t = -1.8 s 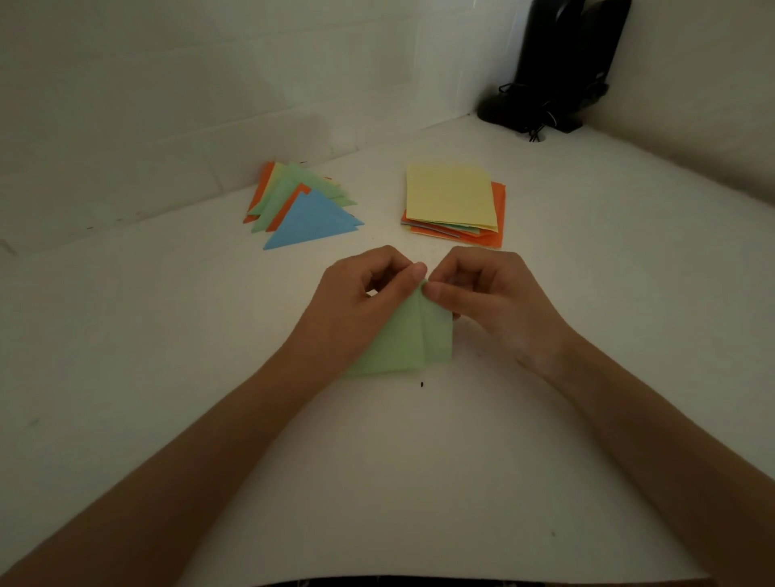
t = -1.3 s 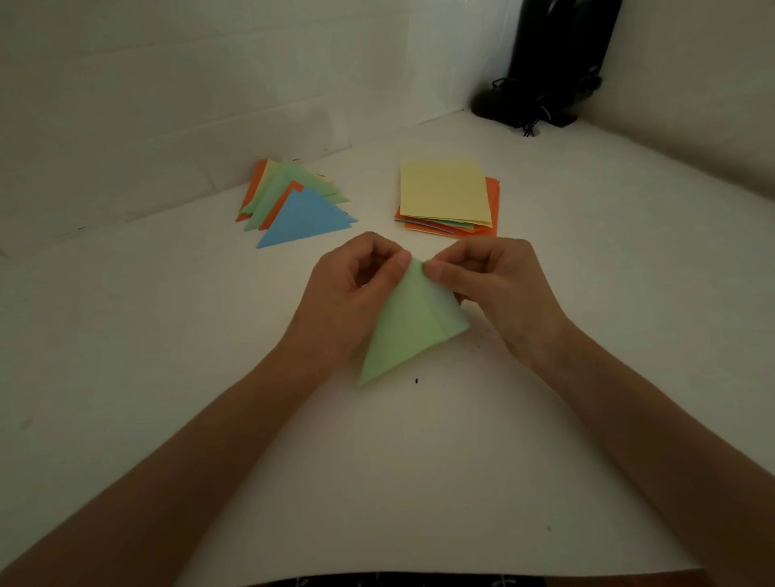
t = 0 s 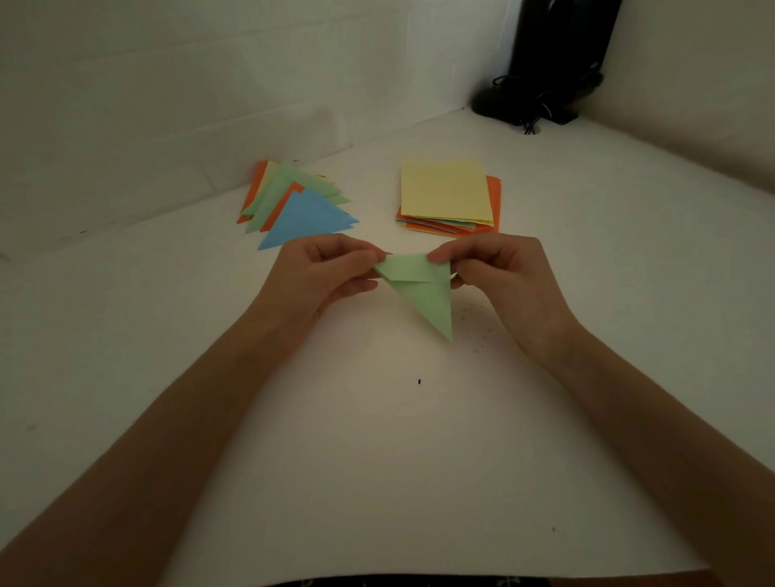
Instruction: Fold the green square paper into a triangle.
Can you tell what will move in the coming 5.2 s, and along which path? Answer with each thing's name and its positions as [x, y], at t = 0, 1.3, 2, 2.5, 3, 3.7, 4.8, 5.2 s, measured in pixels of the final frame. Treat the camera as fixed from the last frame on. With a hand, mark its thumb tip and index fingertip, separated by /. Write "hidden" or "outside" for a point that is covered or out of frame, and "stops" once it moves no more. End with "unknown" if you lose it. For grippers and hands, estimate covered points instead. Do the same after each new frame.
green paper sheet: [424, 283] [389, 265] [413, 283] [415, 302] [410, 295] [420, 325] [413, 243] [424, 263]
left hand: [371, 258]/[385, 256] [342, 233]/[347, 230] [397, 276]/[384, 230] [399, 258]/[374, 263] [383, 261]/[388, 259] [399, 282]/[406, 273] [364, 252]/[374, 238] [398, 251]/[400, 257]
right hand: [454, 266]/[429, 251] [448, 253]/[433, 258] [445, 246]/[443, 276] [444, 248]/[442, 282] [433, 263]/[432, 254] [416, 277]/[413, 280] [413, 267]/[426, 231] [442, 242]/[451, 234]

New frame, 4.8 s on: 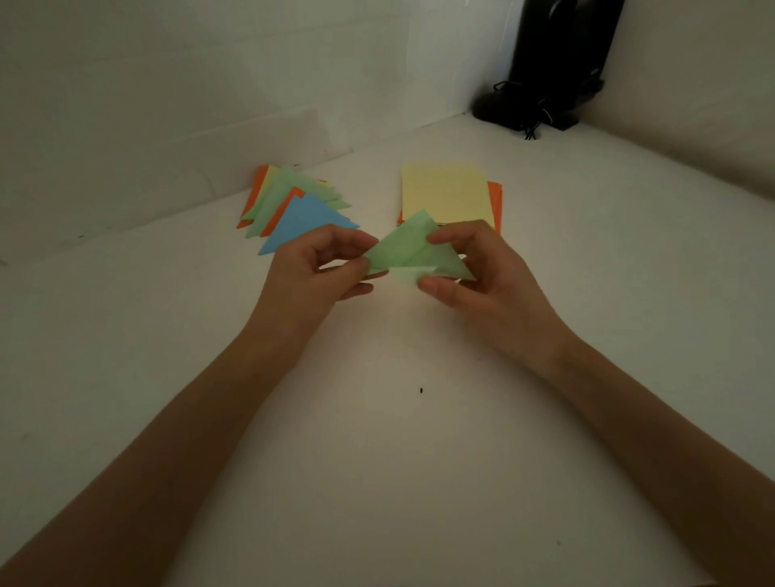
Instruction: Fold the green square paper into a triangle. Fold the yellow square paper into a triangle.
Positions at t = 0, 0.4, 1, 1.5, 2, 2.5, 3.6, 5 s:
green paper sheet: [415, 251] [426, 270] [440, 302] [434, 295] [414, 292] [422, 294] [407, 286] [315, 216]
left hand: [366, 259]/[375, 244] [401, 259]/[402, 264] [411, 284]/[402, 291] [414, 288]/[402, 311] [401, 281]/[366, 294] [400, 285]/[365, 297] [375, 339]/[376, 314] [310, 221]/[291, 200]
right hand: [415, 274]/[429, 238] [444, 249]/[453, 241] [431, 267]/[431, 279] [436, 262]/[433, 272] [425, 284]/[451, 273] [475, 293]/[461, 279] [434, 341]/[396, 308] [444, 233]/[455, 214]

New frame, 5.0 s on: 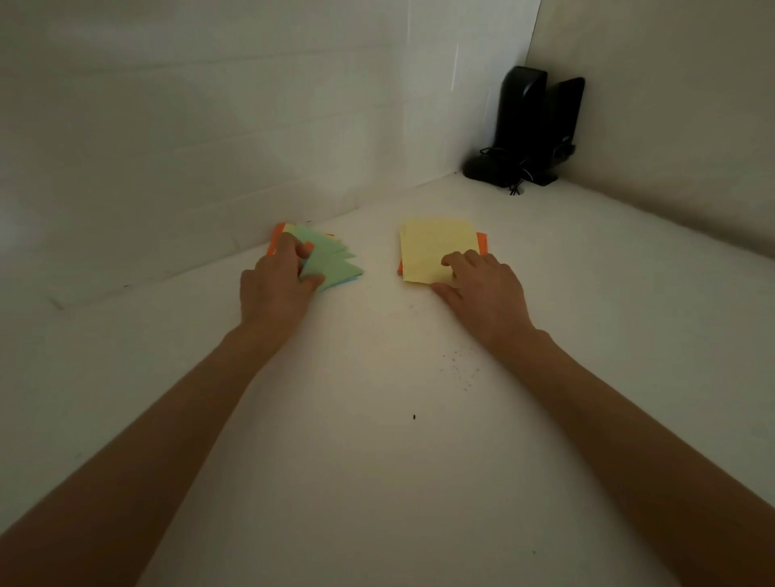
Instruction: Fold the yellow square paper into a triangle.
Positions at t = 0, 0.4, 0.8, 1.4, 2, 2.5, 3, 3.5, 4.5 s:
yellow paper sheet: [437, 248] [440, 245] [395, 305] [413, 298] [408, 348] [415, 357] [421, 358] [422, 360] [417, 347]
left hand: [320, 270]/[304, 253] [306, 274]/[311, 267] [369, 261]/[391, 285] [393, 316]/[400, 293] [423, 329]/[426, 308] [429, 324]/[433, 310] [414, 324]/[425, 292] [416, 326]/[425, 306] [420, 317]/[412, 292]
right hand: [436, 279]/[446, 261] [459, 269]/[462, 283] [436, 326]/[429, 313] [460, 301]/[462, 321] [439, 328]/[443, 340] [447, 320]/[448, 332] [449, 318]/[448, 330] [444, 320]/[446, 329] [445, 313]/[446, 321]

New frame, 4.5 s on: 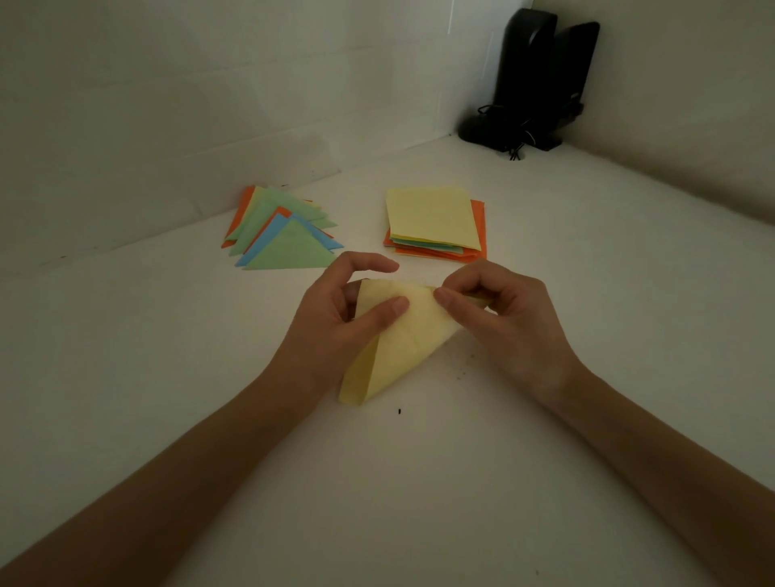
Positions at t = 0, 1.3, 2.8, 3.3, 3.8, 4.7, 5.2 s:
yellow paper sheet: [403, 332] [403, 312] [375, 232] [374, 246] [386, 232] [413, 320] [416, 390]
left hand: [407, 296]/[398, 266] [391, 282]/[391, 273] [394, 269]/[403, 268] [343, 248]/[368, 251] [363, 245]/[376, 252] [382, 267]/[382, 285] [412, 300]/[414, 333]
right hand: [437, 291]/[438, 300] [461, 286]/[442, 271] [419, 308]/[413, 322] [417, 323]/[409, 334] [428, 308]/[416, 318] [468, 249]/[432, 282] [428, 303]/[430, 295]

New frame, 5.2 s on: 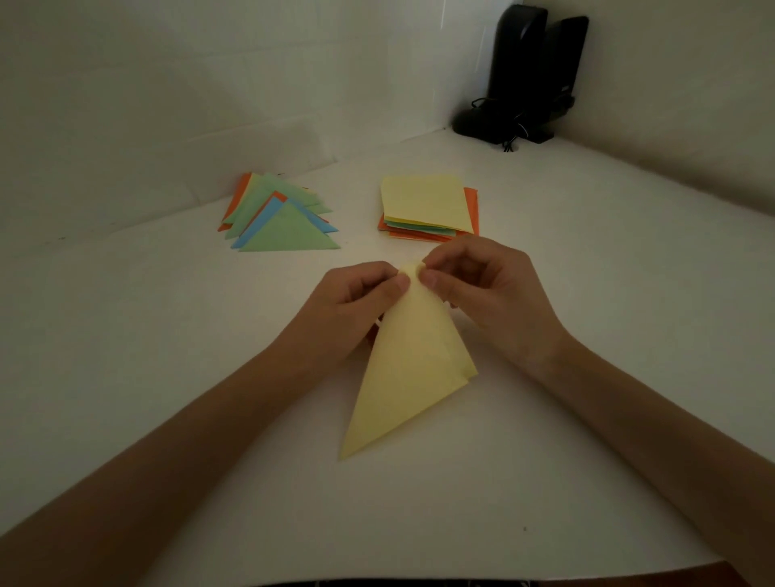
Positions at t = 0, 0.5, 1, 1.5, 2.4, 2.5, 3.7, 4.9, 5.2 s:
yellow paper sheet: [408, 359] [390, 367] [400, 369] [408, 371] [415, 379] [414, 377] [390, 373] [424, 379] [441, 376]
left hand: [404, 273]/[406, 304] [397, 268]/[380, 303] [400, 276]/[406, 288] [389, 271]/[405, 288] [415, 293]/[419, 290] [414, 299]/[417, 291] [412, 285]/[418, 290] [410, 281]/[415, 295] [409, 279]/[412, 290]
right hand: [420, 276]/[421, 266] [420, 275]/[410, 277] [416, 280]/[415, 270] [425, 277]/[409, 267] [421, 280]/[419, 298] [420, 281]/[422, 297] [428, 290]/[414, 293] [417, 278]/[414, 289] [417, 275]/[415, 284]

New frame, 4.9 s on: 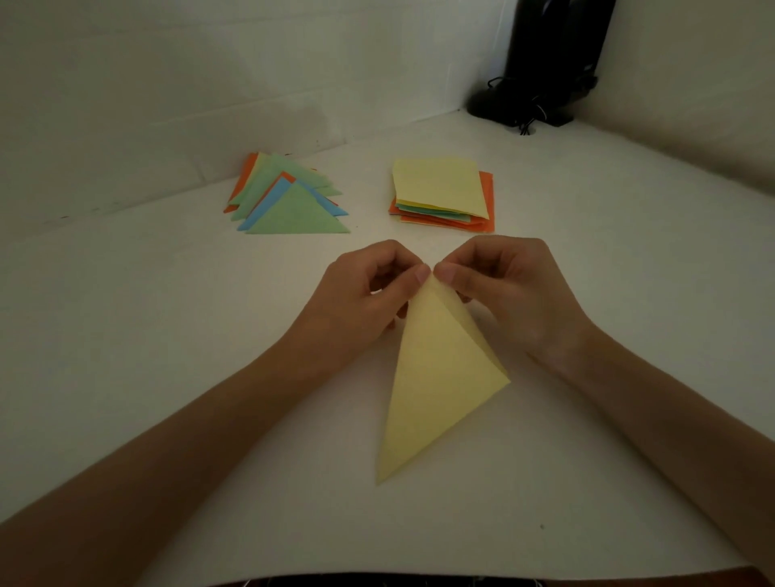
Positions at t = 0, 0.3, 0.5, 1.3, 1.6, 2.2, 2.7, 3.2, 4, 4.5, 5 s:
yellow paper sheet: [437, 369] [454, 366] [454, 358] [443, 272] [449, 277] [447, 296] [459, 338] [468, 344] [464, 344] [430, 286] [424, 291]
left hand: [424, 266]/[429, 281] [423, 264]/[426, 276] [419, 273]/[420, 275] [370, 250]/[374, 237] [369, 248]/[368, 238] [356, 244]/[367, 252] [408, 281]/[393, 264] [411, 279]/[414, 278] [412, 280]/[412, 287] [363, 237]/[387, 240] [366, 227]/[378, 223]
right hand: [432, 264]/[429, 275] [431, 261]/[430, 270] [428, 254]/[420, 269] [457, 260]/[456, 241] [463, 264]/[458, 243] [464, 260]/[452, 263] [427, 272]/[425, 279] [426, 281]/[425, 285] [422, 278]/[420, 284] [454, 251]/[443, 247] [433, 280]/[429, 244]

